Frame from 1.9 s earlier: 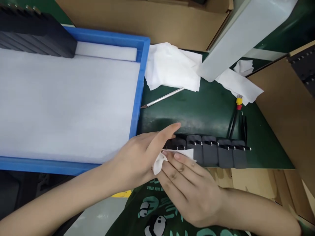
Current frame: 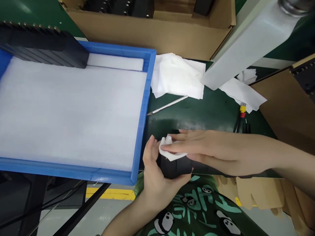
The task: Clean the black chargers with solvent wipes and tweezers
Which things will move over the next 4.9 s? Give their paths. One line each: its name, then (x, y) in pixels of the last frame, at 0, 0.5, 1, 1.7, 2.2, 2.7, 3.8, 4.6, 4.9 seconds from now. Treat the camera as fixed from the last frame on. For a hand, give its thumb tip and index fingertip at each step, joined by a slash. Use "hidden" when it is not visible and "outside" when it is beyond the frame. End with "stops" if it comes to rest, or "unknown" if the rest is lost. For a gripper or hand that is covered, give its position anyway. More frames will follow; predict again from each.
white cleaning wipe: (170, 149) (183, 130) (167, 128) (186, 136) (197, 110) hidden (192, 110) stops
pair of black chargers: (175, 165) (169, 158) (171, 151) (170, 151) (171, 149) (170, 149) (167, 151) (170, 150) (171, 151)
black tweezers: (248, 128) (248, 128) (248, 128) (248, 128) (248, 128) (248, 128) (248, 128) (290, 127) (229, 154)
left hand: (185, 167)/(151, 136) (177, 162)/(144, 141) (181, 150)/(154, 127) (179, 151)/(161, 133) (178, 151)/(160, 133) (178, 151)/(161, 132) (176, 151)/(158, 132) (175, 153)/(160, 132) (175, 154)/(160, 132)
right hand: (192, 154)/(162, 150) (197, 131)/(174, 123) (193, 136)/(163, 128) (212, 147)/(183, 143) (214, 117)/(191, 108) unknown

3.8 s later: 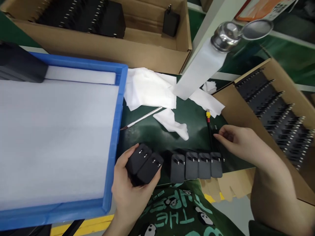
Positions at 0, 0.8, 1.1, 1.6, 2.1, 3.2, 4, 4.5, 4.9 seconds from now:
black tweezers: (217, 140) (234, 133) (194, 163) (183, 135) (188, 133) (186, 131) stops
right hand: (212, 133)/(223, 140) (223, 106)/(218, 109) (177, 131)/(169, 130) (167, 143)/(157, 139) (163, 146)/(155, 144) (161, 144)/(153, 142) (162, 144)/(154, 143) (161, 142)/(150, 142) (162, 142)/(151, 142)

